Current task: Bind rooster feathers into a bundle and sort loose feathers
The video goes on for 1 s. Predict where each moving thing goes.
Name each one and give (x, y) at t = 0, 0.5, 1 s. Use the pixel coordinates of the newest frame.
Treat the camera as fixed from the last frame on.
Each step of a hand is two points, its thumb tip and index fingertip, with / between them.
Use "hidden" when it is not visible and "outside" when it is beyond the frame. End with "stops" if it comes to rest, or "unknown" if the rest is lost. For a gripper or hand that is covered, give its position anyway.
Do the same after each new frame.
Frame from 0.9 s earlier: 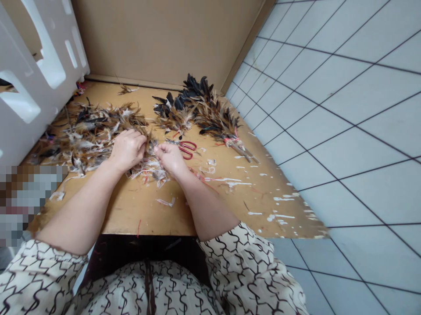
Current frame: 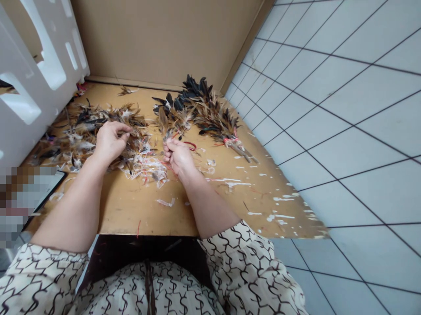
left hand: (127, 134)/(131, 132) (140, 152)/(142, 155) (138, 139)/(137, 141)

